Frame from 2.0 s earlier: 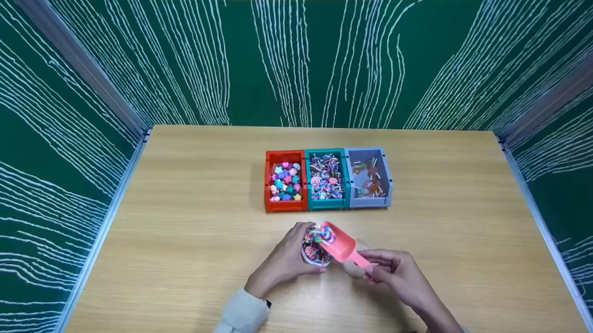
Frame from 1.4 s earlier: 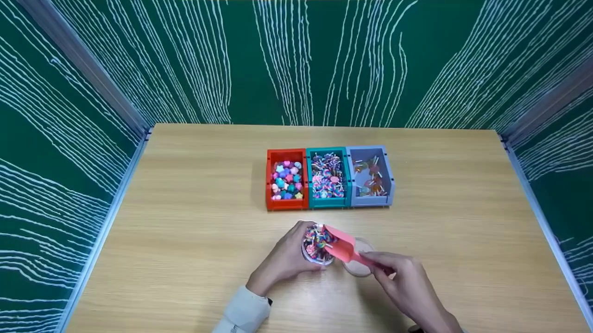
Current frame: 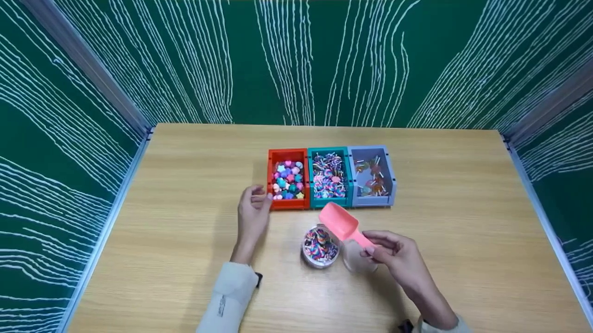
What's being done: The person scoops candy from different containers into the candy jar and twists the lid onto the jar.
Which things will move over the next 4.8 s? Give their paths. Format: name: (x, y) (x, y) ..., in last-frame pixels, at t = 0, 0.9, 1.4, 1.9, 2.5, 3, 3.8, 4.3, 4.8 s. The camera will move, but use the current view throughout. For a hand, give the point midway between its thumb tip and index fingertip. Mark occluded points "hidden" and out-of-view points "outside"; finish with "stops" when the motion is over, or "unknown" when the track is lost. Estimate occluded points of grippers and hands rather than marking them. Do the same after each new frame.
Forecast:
pink plastic scoop: (344, 226) (324, 200) (311, 196) (306, 194) (301, 190) (295, 187) (294, 182) stops
left hand: (280, 189) (282, 179) (287, 176) stops
right hand: (379, 239) (356, 211) (337, 202) (328, 196) (322, 188) (316, 180) (313, 185) stops

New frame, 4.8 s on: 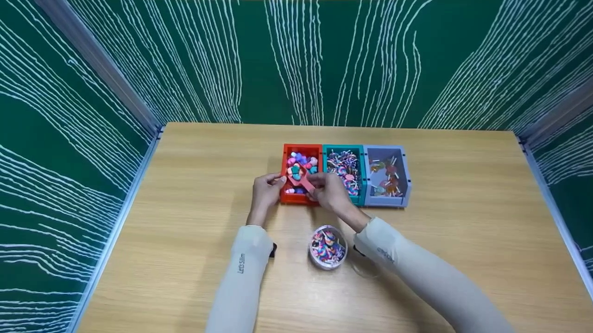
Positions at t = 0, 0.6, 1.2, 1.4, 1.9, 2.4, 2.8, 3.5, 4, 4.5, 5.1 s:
pink plastic scoop: (301, 179) (306, 182) (311, 181) (315, 180) (326, 189) (336, 202) (343, 212) (347, 237) (348, 248) (352, 245) (352, 241)
left hand: (296, 175) (295, 174) (296, 175) (296, 176) (296, 175) (295, 175) (294, 185) (336, 243) (342, 245) stops
right hand: (321, 184) (331, 190) (338, 192) (344, 193) (357, 202) (371, 216) (377, 226) (383, 249) (389, 252) (390, 249) (391, 247)

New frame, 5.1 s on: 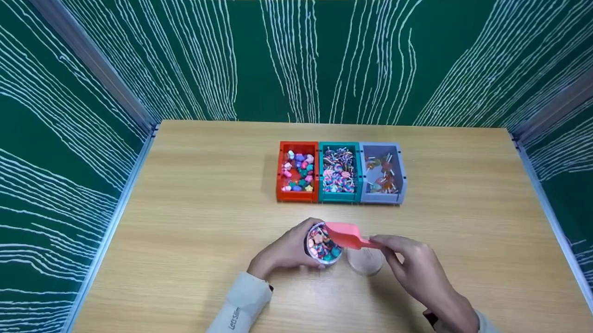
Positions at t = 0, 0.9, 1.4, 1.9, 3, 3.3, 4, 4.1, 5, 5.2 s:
pink plastic scoop: (348, 237) (347, 206) (333, 197) (314, 191) (308, 192) (306, 192) (302, 181) (302, 180) (299, 179) (298, 178)
left hand: (337, 242) (288, 180) (292, 172) stops
right hand: (387, 243) (382, 223) (362, 214) (344, 206) (327, 199) (321, 192) (317, 183) stops

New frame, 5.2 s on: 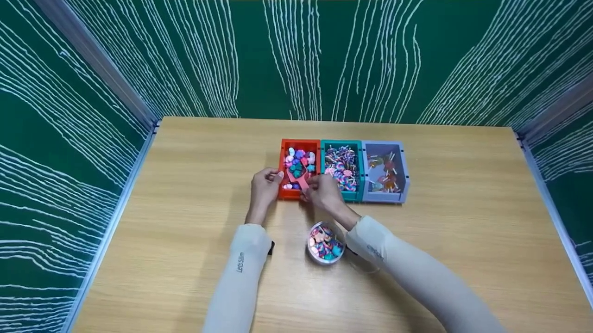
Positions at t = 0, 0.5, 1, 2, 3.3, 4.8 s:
pink plastic scoop: (299, 177) (299, 176) (299, 174) (309, 179) (345, 228) (353, 237)
left hand: (294, 172) (293, 172) (294, 172) (293, 172) (336, 238) (339, 239)
right hand: (317, 185) (319, 187) (319, 184) (333, 192) (378, 241) (390, 249)

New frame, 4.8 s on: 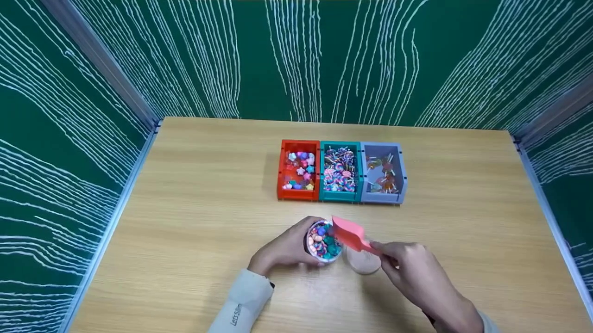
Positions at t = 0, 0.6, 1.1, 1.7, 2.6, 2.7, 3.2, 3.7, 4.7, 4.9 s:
pink plastic scoop: (351, 236) (348, 236) (353, 206) (320, 191) (302, 181) (299, 179) (299, 179) (299, 171) stops
left hand: (337, 239) (337, 238) (303, 189) (293, 171) stops
right hand: (387, 248) (385, 250) (384, 222) (347, 202) (323, 181) (321, 181) (321, 178) (318, 175) stops

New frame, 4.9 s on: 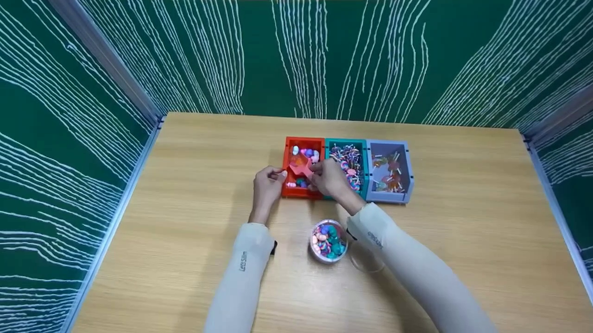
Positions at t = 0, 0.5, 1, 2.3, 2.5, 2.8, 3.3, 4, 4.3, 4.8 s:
pink plastic scoop: (301, 166) (302, 167) (301, 165) (313, 167) (319, 170) (331, 187) (347, 215) (350, 242) stops
left hand: (297, 171) (297, 171) (296, 171) (297, 171) (296, 171) (296, 177) (315, 204) (344, 237) stops
right hand: (321, 171) (322, 172) (322, 171) (341, 178) (348, 182) (363, 200) (380, 228) (386, 253) stops

